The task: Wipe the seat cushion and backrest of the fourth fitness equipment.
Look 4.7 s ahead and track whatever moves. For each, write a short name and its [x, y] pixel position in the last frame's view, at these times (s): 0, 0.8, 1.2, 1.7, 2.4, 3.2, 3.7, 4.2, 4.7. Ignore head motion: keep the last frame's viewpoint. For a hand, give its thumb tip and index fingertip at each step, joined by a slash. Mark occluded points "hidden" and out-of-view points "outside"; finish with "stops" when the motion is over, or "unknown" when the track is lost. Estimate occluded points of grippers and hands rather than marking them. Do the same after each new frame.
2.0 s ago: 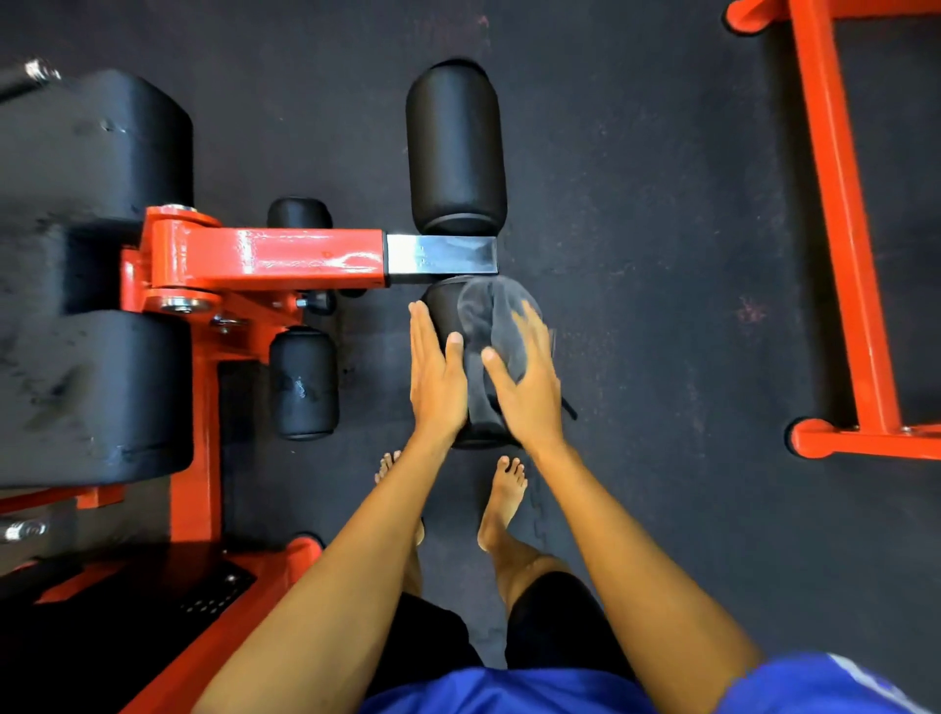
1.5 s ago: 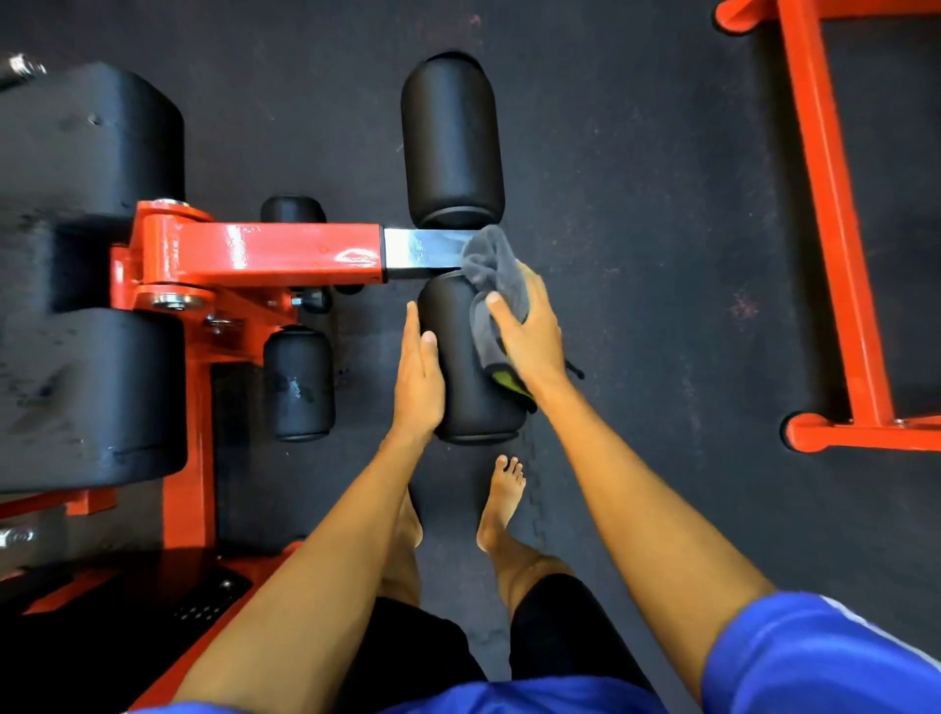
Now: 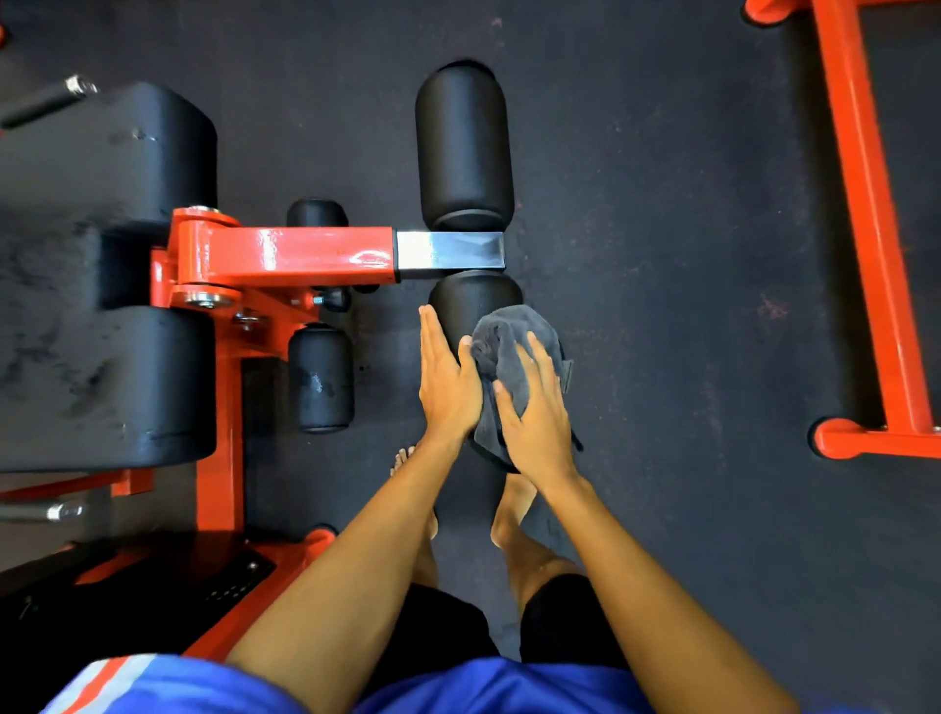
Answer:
grey and green cleaning cloth: [519, 361] [504, 398] [432, 506] [324, 521] [336, 440] [336, 408] [340, 405] [331, 371] [331, 356]
left hand: [459, 341]/[428, 310] [448, 410]/[431, 382] [337, 468]/[349, 444] [237, 497]/[257, 472] [278, 429]/[285, 415] [295, 375]/[292, 361] [295, 371]/[297, 361] [282, 370]/[286, 361] [299, 364]/[300, 355]
right hand: [496, 379]/[517, 335] [496, 424]/[502, 367] [436, 515]/[437, 463] [319, 522]/[321, 480] [337, 437]/[336, 407] [316, 418]/[326, 387] [324, 429]/[318, 392] [327, 384]/[321, 351] [328, 351]/[328, 325]

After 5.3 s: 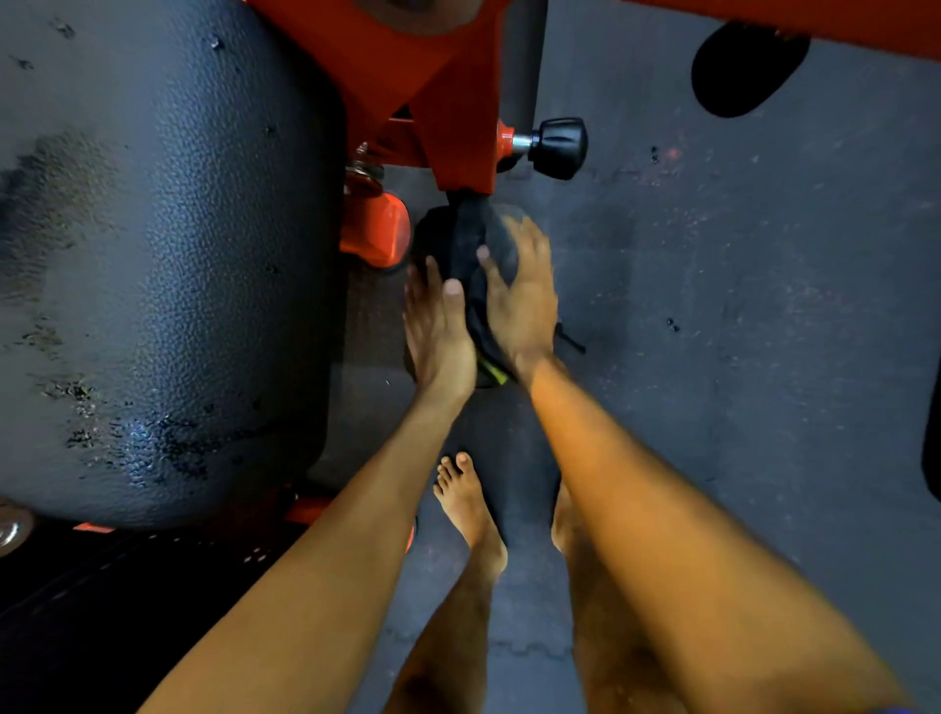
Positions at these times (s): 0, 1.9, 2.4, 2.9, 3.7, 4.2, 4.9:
grey and green cleaning cloth: [497, 277] hidden [498, 268] [498, 301] [501, 278] [497, 336] [494, 362]

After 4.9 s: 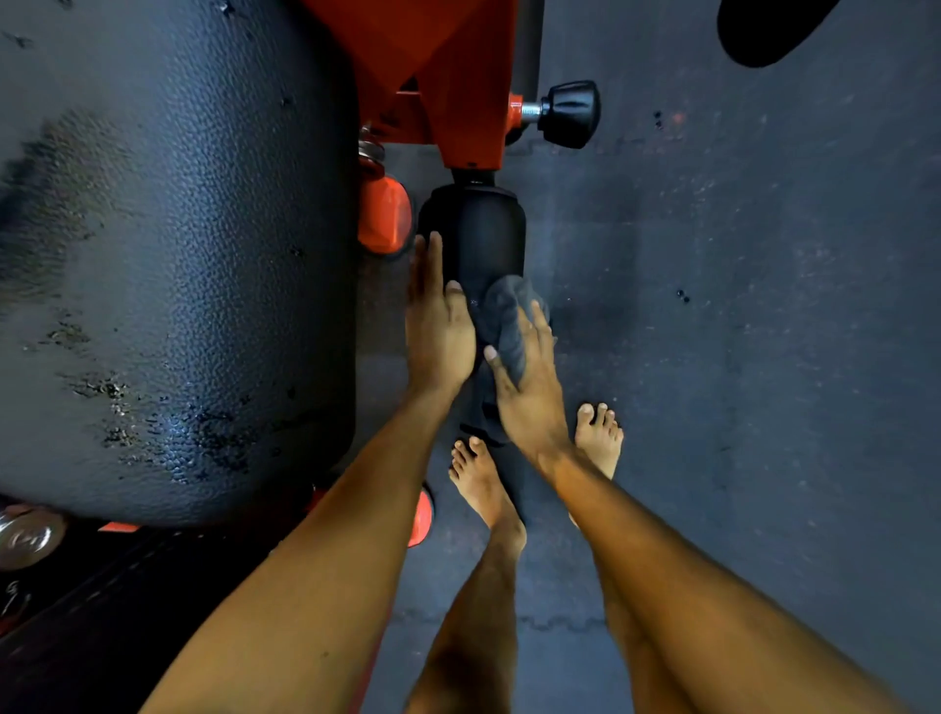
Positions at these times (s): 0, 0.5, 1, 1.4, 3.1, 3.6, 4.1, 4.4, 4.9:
grey and green cleaning cloth: [509, 342] [513, 269] [506, 259] [510, 329] [514, 270] [516, 256] [515, 279] [512, 285] [536, 408]
left hand: [447, 284]/[427, 241] [459, 292]/[434, 262] [456, 281]/[431, 251] [439, 277]/[424, 262] [421, 257]/[424, 258] [430, 258]/[428, 264] [430, 265]/[426, 267] [441, 280]/[425, 274] [434, 356]/[444, 353]
right hand: [486, 343]/[508, 298] [489, 283]/[510, 228] [486, 232]/[502, 189] [486, 362]/[480, 305] [478, 298]/[487, 229] [476, 228]/[489, 181] [482, 273]/[483, 223] [478, 305]/[481, 244] [541, 418]/[535, 352]

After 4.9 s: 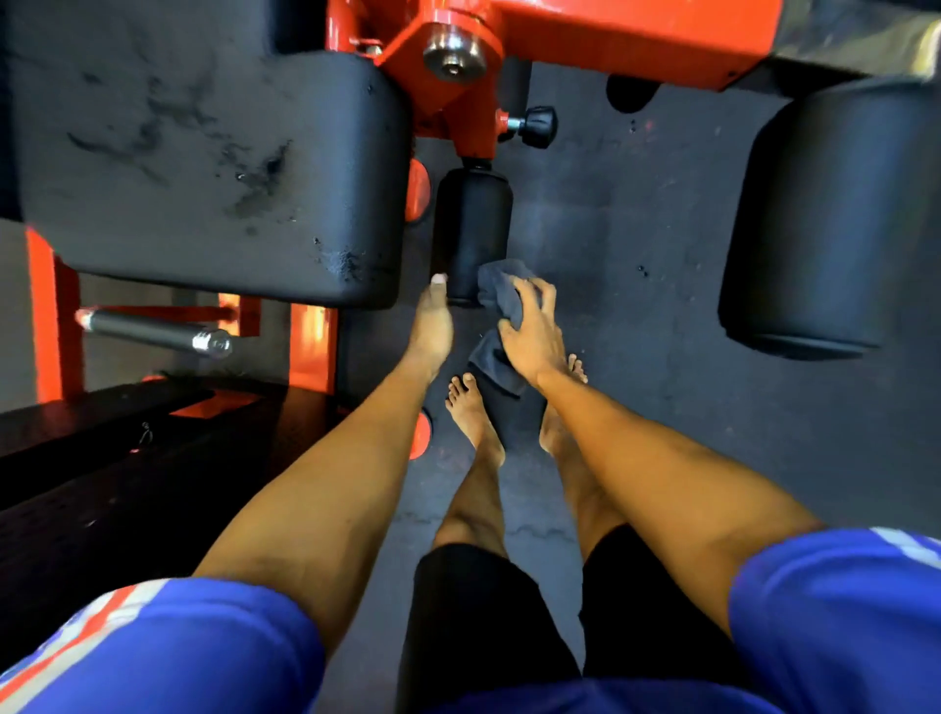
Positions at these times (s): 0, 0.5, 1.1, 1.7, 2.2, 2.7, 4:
grey and green cleaning cloth: [504, 318] [505, 332] [426, 281] [356, 154] [366, 162] [372, 174] [360, 184]
left hand: [442, 277]/[448, 282] [433, 301]/[440, 281] [305, 235]/[326, 208] [290, 152]/[265, 77] [287, 158]/[278, 80] [286, 156]/[272, 78] [246, 198]/[228, 140]
right hand: [507, 324]/[506, 281] [513, 318]/[517, 258] [429, 263]/[427, 170] [283, 149]/[313, 80] [312, 167]/[347, 94] [336, 162]/[389, 104] [289, 188]/[300, 107]

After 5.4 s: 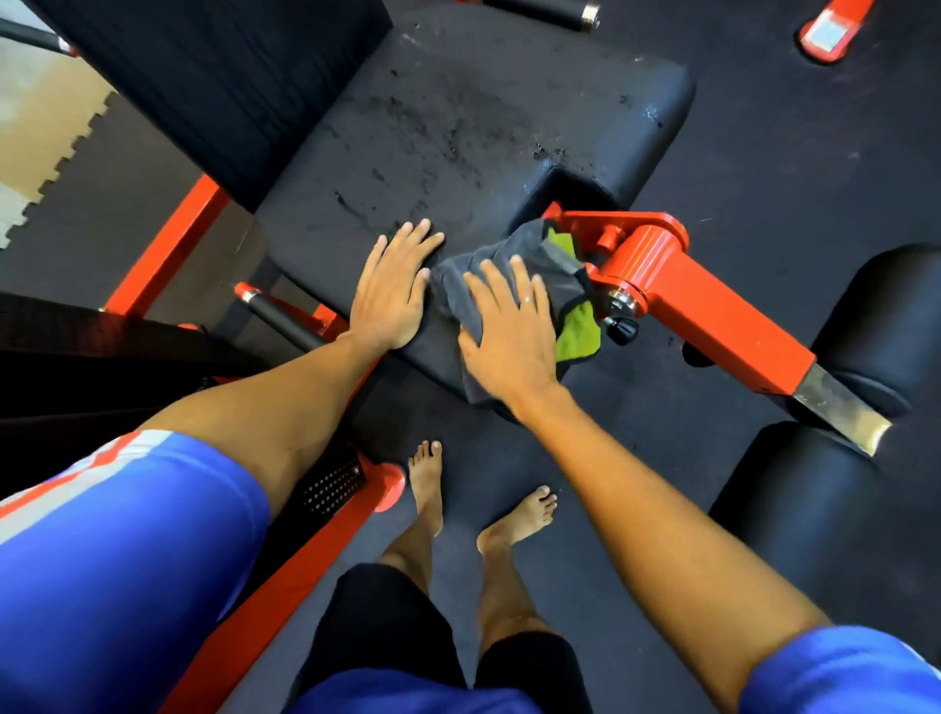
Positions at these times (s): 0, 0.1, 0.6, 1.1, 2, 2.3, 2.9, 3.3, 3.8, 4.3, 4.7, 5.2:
grey and green cleaning cloth: [515, 302] [501, 321] [501, 303] [479, 313] [500, 263] [495, 260] [534, 196] [569, 174] [593, 183] [589, 182] [569, 170] [619, 159]
left hand: [422, 266]/[434, 235] [424, 268]/[434, 237] [425, 272]/[432, 236] [387, 262]/[388, 231] [386, 259]/[391, 224] [391, 247]/[403, 206] [438, 182]/[445, 146] [455, 169]/[464, 133] [457, 168]/[463, 131] [456, 166]/[463, 131] [457, 165]/[463, 128] [546, 110]/[548, 66]
right hand: [464, 338]/[473, 284] [459, 365]/[454, 313] [437, 331]/[450, 288] [408, 349]/[409, 309] [434, 261]/[442, 224] [428, 276]/[429, 236] [486, 178]/[493, 148] [521, 153]/[544, 126] [535, 162]/[556, 135] [532, 188]/[545, 151] [511, 165]/[522, 127] [579, 138]/[619, 108]

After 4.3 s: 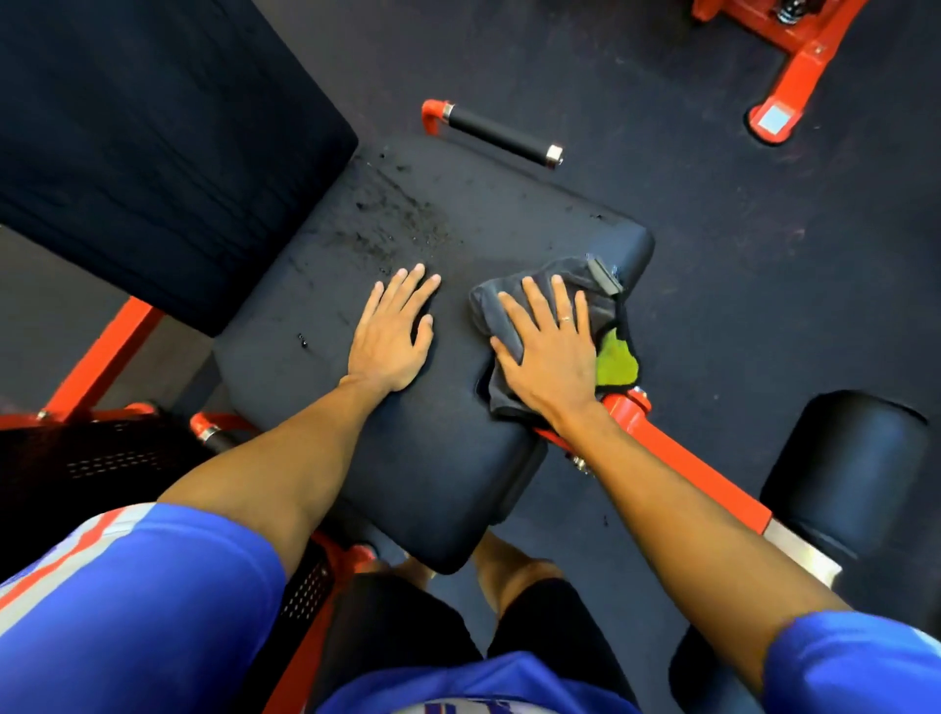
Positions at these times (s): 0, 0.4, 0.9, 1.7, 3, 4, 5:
grey and green cleaning cloth: [556, 336] [535, 318] [584, 313] [606, 291] [599, 298] [587, 245] [573, 262]
left hand: [423, 315]/[430, 276] [424, 309]/[430, 271] [513, 258]/[513, 214] [520, 250]/[522, 208] [517, 250]/[521, 209] [509, 253]/[520, 209] [456, 264]/[444, 232]
right hand: [499, 340]/[512, 299] [479, 314]/[489, 273] [545, 293]/[583, 262] [618, 240]/[651, 233] [566, 267]/[605, 235] [558, 204]/[576, 198] [524, 276]/[513, 236]

